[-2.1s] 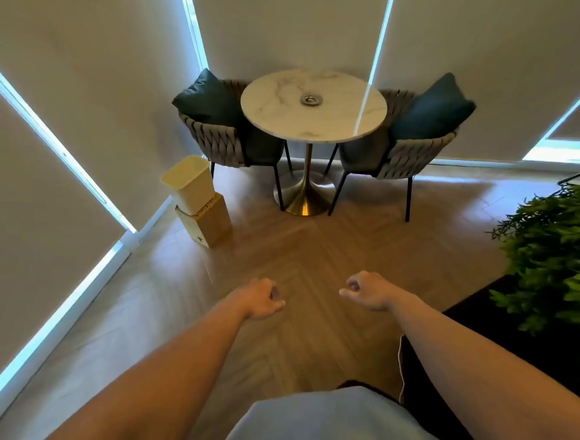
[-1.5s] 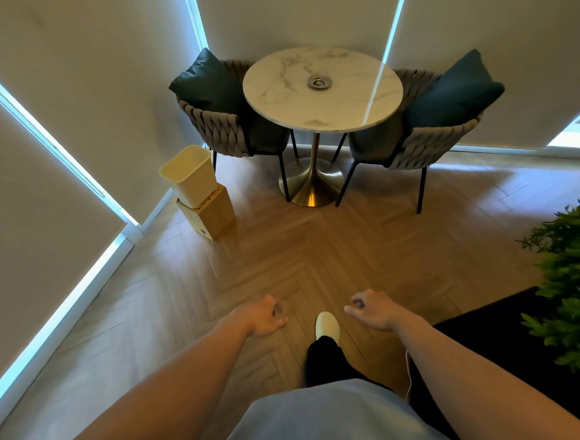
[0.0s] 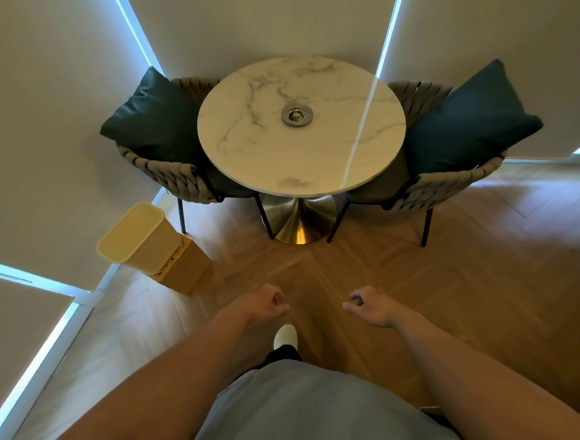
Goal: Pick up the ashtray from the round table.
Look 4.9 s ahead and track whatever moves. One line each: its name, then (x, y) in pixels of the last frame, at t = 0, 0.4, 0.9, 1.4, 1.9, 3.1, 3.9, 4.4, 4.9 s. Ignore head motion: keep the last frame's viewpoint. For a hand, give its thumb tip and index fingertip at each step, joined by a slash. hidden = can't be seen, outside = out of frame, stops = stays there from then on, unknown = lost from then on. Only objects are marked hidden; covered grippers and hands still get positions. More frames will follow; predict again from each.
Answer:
left hand: (288, 306)/(285, 302) (268, 256)/(266, 255) (276, 217)/(274, 218) (299, 169)/(294, 172) (299, 152)/(292, 157) (284, 118)/(279, 117) (287, 122)/(287, 101) (288, 119)/(289, 100) (291, 115)/(290, 98)
right hand: (343, 305)/(350, 296) (316, 253)/(324, 248) (317, 212)/(324, 212) (329, 166)/(335, 169) (326, 150)/(331, 155) (310, 112)/(317, 115) (303, 120)/(308, 104) stops

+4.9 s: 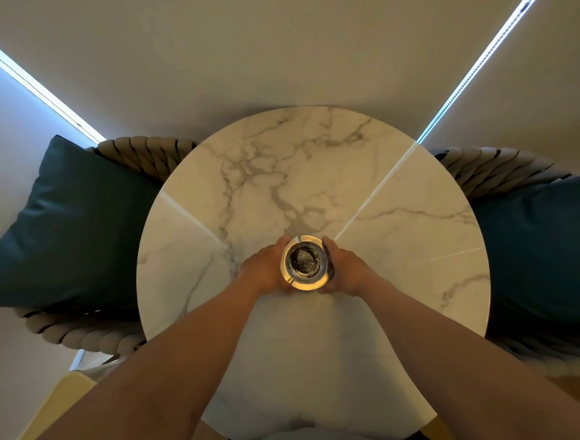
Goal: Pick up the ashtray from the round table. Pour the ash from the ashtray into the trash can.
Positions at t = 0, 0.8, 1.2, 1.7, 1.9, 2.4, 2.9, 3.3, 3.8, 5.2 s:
round metal ashtray: (306, 263) (311, 297) (304, 294) (279, 306) (275, 313) (308, 393) outside outside outside outside
left hand: (298, 291)/(295, 238) (303, 347)/(297, 275) (296, 348)/(285, 273) (263, 357)/(262, 278) (260, 366)/(258, 287) outside/(284, 371) outside outside outside outside
right hand: (317, 291)/(324, 236) (321, 341)/(331, 270) (317, 341)/(325, 269) (282, 357)/(292, 296) (280, 365)/(293, 305) outside/(326, 368) outside outside outside outside

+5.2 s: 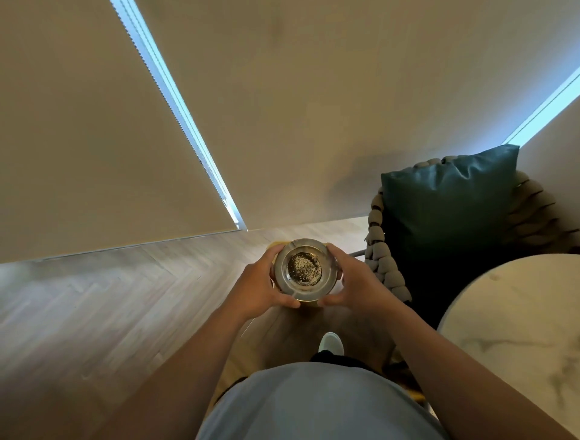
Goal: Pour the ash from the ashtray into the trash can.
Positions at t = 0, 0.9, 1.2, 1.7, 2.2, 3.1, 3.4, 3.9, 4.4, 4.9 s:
round metal ashtray: (305, 269) (294, 241) (297, 246) (303, 260) (305, 260) (300, 253) (302, 254) (304, 257) (307, 259) (309, 262)
left hand: (303, 305)/(293, 246) (287, 265)/(285, 224) (290, 267)/(287, 230) (298, 279)/(297, 242) (282, 280)/(278, 235) stops
right hand: (312, 303)/(315, 250) (311, 242)/(315, 226) (314, 248)/(315, 244) (319, 263)/(320, 266) (319, 264)/(321, 265) (313, 263)/(312, 259) (313, 266)/(315, 259) (317, 265)/(316, 264) (319, 267)/(319, 265) (322, 268)/(321, 266)

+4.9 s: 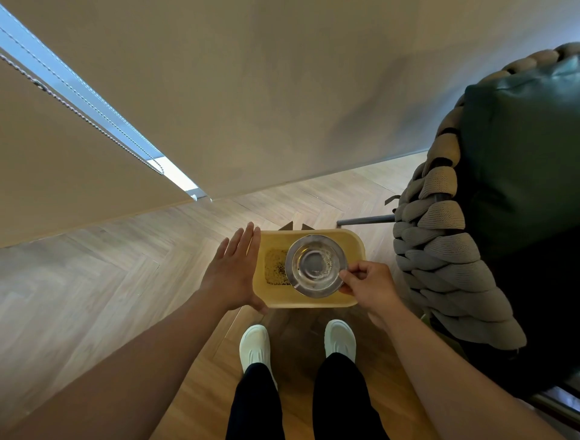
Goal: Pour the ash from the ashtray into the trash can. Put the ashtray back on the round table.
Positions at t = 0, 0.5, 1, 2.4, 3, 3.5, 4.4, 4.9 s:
round metal ashtray: (316, 266) (309, 264) (306, 269) (296, 428) outside outside hidden hidden
left hand: (276, 308)/(257, 226) (293, 295)/(282, 234) (301, 300)/(291, 239) outside/(259, 331) outside/(227, 406) outside unknown
right hand: (340, 274)/(339, 273) (335, 270)/(333, 270) (329, 270)/(330, 233) outside/(356, 324) outside/(332, 410) outside unknown

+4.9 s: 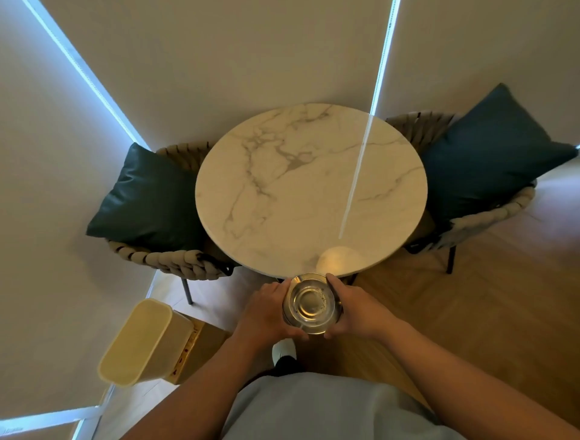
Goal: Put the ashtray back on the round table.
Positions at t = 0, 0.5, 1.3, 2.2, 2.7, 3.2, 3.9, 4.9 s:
round metal ashtray: (312, 304) (315, 246) (303, 183) (305, 176) stops
left hand: (311, 338)/(298, 279) (314, 267)/(307, 227) (302, 198)/(293, 173) (302, 195)/(288, 172) (303, 195)/(288, 173) (302, 190)/(294, 164) (303, 187)/(291, 169) (302, 184)/(289, 169)
right hand: (323, 339)/(321, 278) (321, 274)/(328, 225) (309, 199)/(316, 172) (315, 187)/(317, 163) (311, 189)/(316, 169) (309, 187)/(318, 170) (310, 187)/(318, 163) (309, 184)/(318, 171)

